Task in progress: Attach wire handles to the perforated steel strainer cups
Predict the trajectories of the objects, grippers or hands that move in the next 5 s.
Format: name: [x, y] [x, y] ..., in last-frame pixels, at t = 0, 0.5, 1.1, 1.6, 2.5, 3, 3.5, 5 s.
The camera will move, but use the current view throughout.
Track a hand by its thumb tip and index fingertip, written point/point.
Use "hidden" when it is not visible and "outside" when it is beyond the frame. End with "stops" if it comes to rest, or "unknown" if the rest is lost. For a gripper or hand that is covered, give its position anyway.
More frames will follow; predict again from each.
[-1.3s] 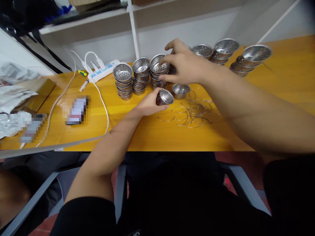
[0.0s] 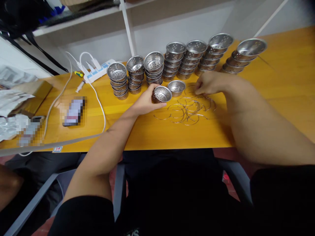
perforated steel strainer cup: [161, 95] [161, 94] [161, 95] [160, 96] [162, 91] [161, 91] [158, 90] [161, 88]
perforated steel strainer cup: [176, 88] [176, 88] [176, 88] [169, 85] [172, 86] stops
curved wire handle: hidden [191, 96] [189, 90] [180, 87] [172, 84] [169, 83] stops
left hand: [164, 106]/[161, 88] [163, 105]/[161, 87] [164, 106]/[161, 89] [164, 106]/[162, 89] [167, 104]/[161, 83] [166, 102]/[161, 82] [169, 102]/[160, 82] [170, 99]/[162, 77]
right hand: [197, 92]/[198, 95] [190, 96]/[197, 93] [186, 89]/[184, 85] [176, 86]/[176, 80] [170, 84]/[171, 82] [160, 84]/[169, 83] [161, 83]/[171, 81] [160, 80]/[170, 81]

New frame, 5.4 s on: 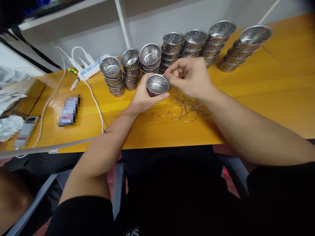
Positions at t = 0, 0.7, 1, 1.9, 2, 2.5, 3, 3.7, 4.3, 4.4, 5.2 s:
perforated steel strainer cup: [157, 85] [160, 87] [157, 85] [152, 80] [150, 80] [152, 82] [155, 82] [151, 80] [157, 83] [157, 82] [169, 77]
perforated steel strainer cup: [168, 81] [168, 81] [168, 81] [168, 81] [168, 81] [168, 81] [168, 81] [162, 92] [160, 99] stops
curved wire handle: [164, 78] [164, 80] [164, 81] [155, 82] [153, 81] [155, 83] [157, 82] hidden hidden hidden hidden
left hand: [168, 95]/[160, 73] [167, 101]/[159, 75] [165, 97]/[159, 76] [160, 91]/[150, 70] [159, 89]/[148, 68] [162, 89]/[154, 68] [163, 90]/[154, 69] [160, 88]/[151, 66] [165, 93]/[158, 71] [165, 93]/[158, 71] [163, 96]/[162, 84]
right hand: [156, 79]/[165, 78] [154, 82]/[162, 80] [161, 94]/[165, 85] [176, 54]/[173, 60] [174, 63]/[168, 67] [163, 81]/[154, 80] [164, 83]/[157, 81] [166, 99]/[165, 99] [163, 94]/[159, 82] [164, 94]/[162, 85] [173, 84]/[171, 84]

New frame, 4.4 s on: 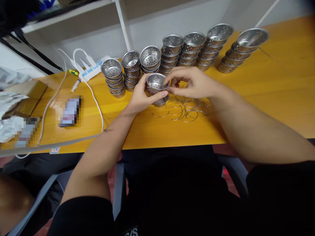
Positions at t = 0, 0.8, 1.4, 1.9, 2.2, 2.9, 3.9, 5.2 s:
perforated steel strainer cup: [157, 83] [168, 79] stops
perforated steel strainer cup: [160, 100] [159, 98] [160, 98] [161, 93] [161, 93] [158, 90] [157, 88] [158, 86]
curved wire handle: hidden hidden hidden hidden hidden [173, 99] [173, 105] [165, 80]
left hand: [165, 94]/[158, 73] [163, 97]/[162, 85] [162, 107]/[163, 86] [164, 104]/[162, 78] [166, 104]/[162, 78] [168, 103]/[159, 82] [167, 98]/[161, 75] [167, 96]/[158, 71]
right hand: [164, 95]/[162, 86] [172, 85]/[171, 85] [188, 82]/[181, 84] [190, 97]/[187, 99] [184, 104]/[183, 102] [180, 104]/[180, 105] [175, 105]/[180, 103] [158, 84]/[163, 81]

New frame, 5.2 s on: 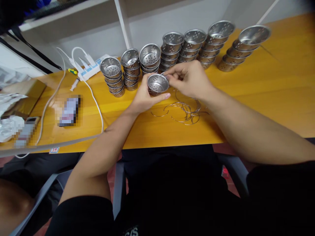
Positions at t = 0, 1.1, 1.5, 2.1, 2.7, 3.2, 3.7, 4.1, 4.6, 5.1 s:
perforated steel strainer cup: [158, 85] [159, 86] [156, 86] [156, 85] [156, 84] [157, 85] [155, 84] [170, 70] [168, 75] [168, 76]
curved wire handle: [165, 79] [162, 81] [162, 84] [160, 84] [160, 83] [161, 81] [155, 85] hidden hidden hidden
left hand: [166, 96]/[157, 70] [168, 95]/[161, 74] [164, 95]/[160, 75] [165, 93]/[160, 74] [162, 93]/[159, 75] [164, 94]/[157, 74] [164, 91]/[156, 73] [163, 96]/[159, 82] [163, 101]/[162, 91] [165, 101]/[162, 94]
right hand: [157, 83]/[163, 79] [152, 82]/[160, 81] [162, 95]/[166, 83] [154, 92]/[164, 85] [155, 94]/[165, 87] [161, 81]/[161, 82] [161, 94]/[155, 91] [174, 80]/[174, 78] [168, 85]/[170, 81] [189, 40]/[185, 41]

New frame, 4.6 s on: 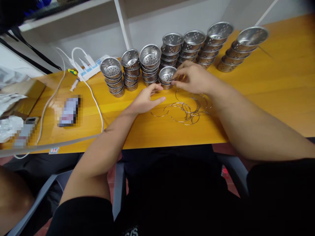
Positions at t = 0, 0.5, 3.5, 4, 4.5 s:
perforated steel strainer cup: hidden hidden [256, 65] [220, 75] [181, 86]
short stack of steel strainer cups: hidden hidden [234, 70] [240, 69] [240, 69]
left hand: [163, 102]/[162, 91] [165, 101]/[162, 94] [163, 102]/[162, 97] [163, 102]/[162, 96] [172, 111]/[170, 86]
right hand: [168, 85]/[170, 81] [189, 41]/[185, 42] [254, 68]/[250, 72] unknown

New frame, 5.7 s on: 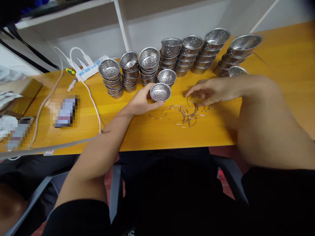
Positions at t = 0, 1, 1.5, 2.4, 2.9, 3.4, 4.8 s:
perforated steel strainer cup: [160, 93] [160, 94] [160, 93] [156, 90] [155, 88] [157, 91] [157, 93]
curved wire handle: [190, 102] [189, 102] [188, 99] [181, 89] [179, 84] [178, 89] [167, 91]
left hand: [164, 106]/[161, 89] [165, 107]/[161, 89] [166, 107]/[161, 89] [167, 103]/[158, 80] [166, 97]/[157, 75] [168, 101]/[157, 80] [168, 103]/[161, 87]
right hand: [178, 94]/[183, 95] [186, 102]/[188, 103] [178, 92]/[182, 91] [168, 85]/[177, 85] [169, 81]/[177, 81] [166, 78]/[174, 78] [164, 99]/[167, 94]

